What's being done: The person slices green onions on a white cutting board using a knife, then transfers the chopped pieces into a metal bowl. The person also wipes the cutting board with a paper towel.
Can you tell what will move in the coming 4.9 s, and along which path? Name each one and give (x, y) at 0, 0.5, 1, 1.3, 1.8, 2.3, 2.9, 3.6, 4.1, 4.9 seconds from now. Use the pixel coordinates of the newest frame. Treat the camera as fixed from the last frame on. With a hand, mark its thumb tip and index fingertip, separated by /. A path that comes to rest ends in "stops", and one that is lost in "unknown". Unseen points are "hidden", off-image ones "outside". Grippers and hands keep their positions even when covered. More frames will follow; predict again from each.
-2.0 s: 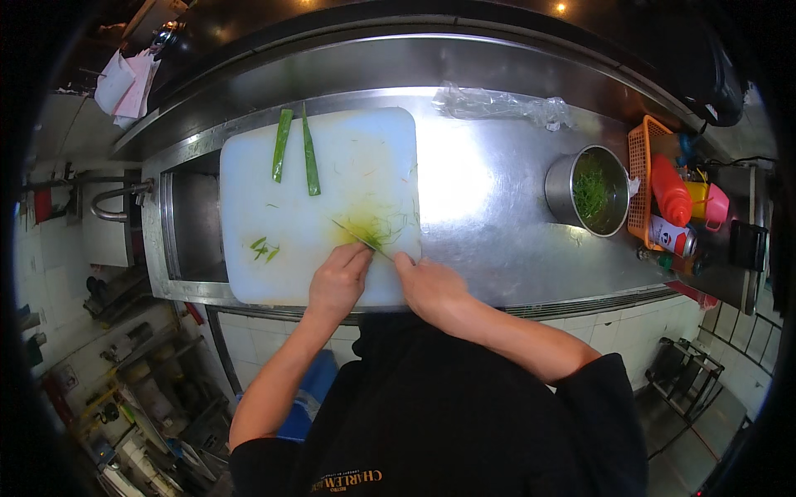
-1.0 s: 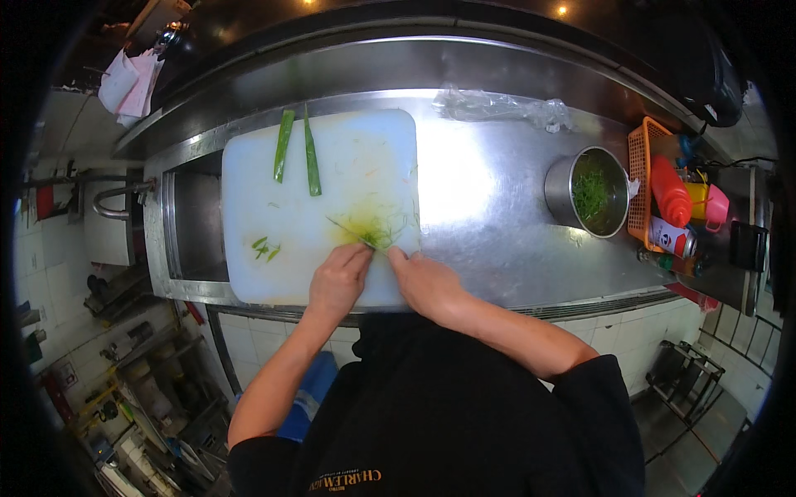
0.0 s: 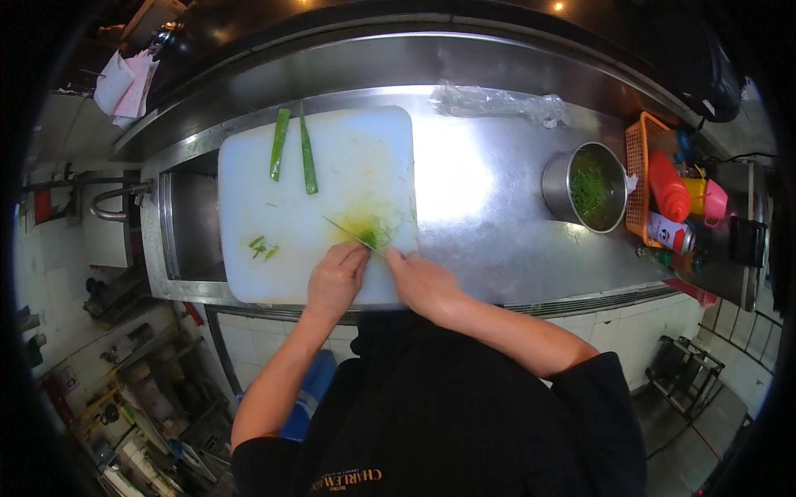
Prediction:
left hand: (364, 260)/(365, 255) (362, 260)/(364, 253) (350, 267)/(363, 254) stops

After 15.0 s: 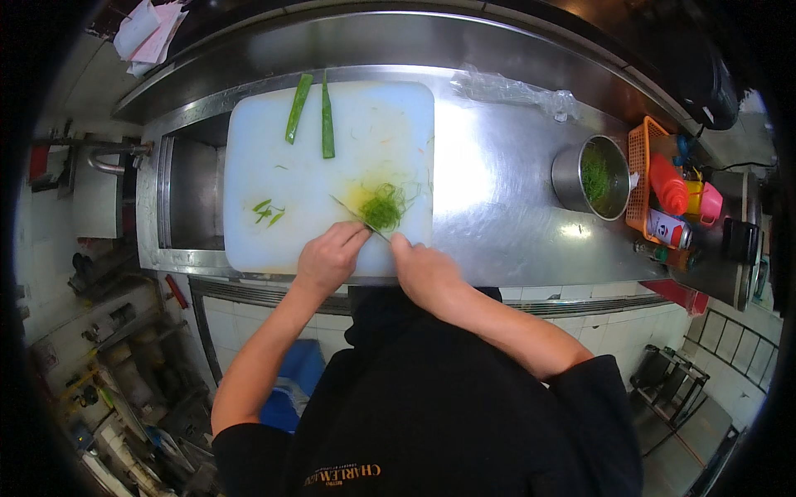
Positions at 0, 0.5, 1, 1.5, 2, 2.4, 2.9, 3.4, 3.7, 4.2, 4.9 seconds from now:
kitchen knife: (362, 219) (360, 216) (369, 193) (369, 214) (367, 214) stops
pile of shredded green onion: (383, 206) (383, 206) (391, 189) stops
right hand: (407, 262)/(406, 255) (406, 259)/(405, 250) (421, 234)/(418, 223) (416, 260)/(416, 252) (413, 260)/(413, 253) stops

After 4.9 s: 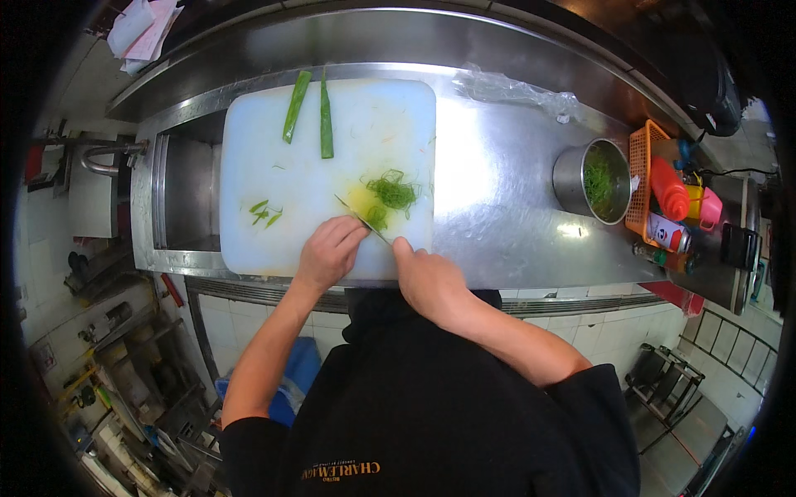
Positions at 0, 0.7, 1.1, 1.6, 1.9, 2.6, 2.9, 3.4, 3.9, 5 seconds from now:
kitchen knife: (364, 221) (361, 217) (364, 223) (365, 225) (361, 221) (359, 220) (361, 223) (361, 219) (356, 217) (380, 183)
pile of shredded green onion: (392, 194) (392, 194) (392, 194) (392, 194) (392, 194) (392, 194) (392, 194) (392, 194) (392, 194) (396, 176)
left hand: (353, 241)/(364, 230) (355, 238)/(361, 229) (355, 237)/(361, 228) (355, 238)/(360, 229) (356, 236)/(360, 229) (356, 238)/(360, 229) (356, 237)/(360, 228) (356, 237)/(359, 229) (355, 238)/(359, 231) (340, 225)/(336, 223)
right hand: (407, 262)/(407, 255) (406, 263)/(407, 257) (406, 263)/(407, 259) (405, 266)/(404, 258) (405, 264)/(405, 255) (401, 263)/(402, 257) (404, 264)/(404, 257) (407, 261)/(408, 255) (400, 262)/(400, 255) (425, 224)/(425, 213)

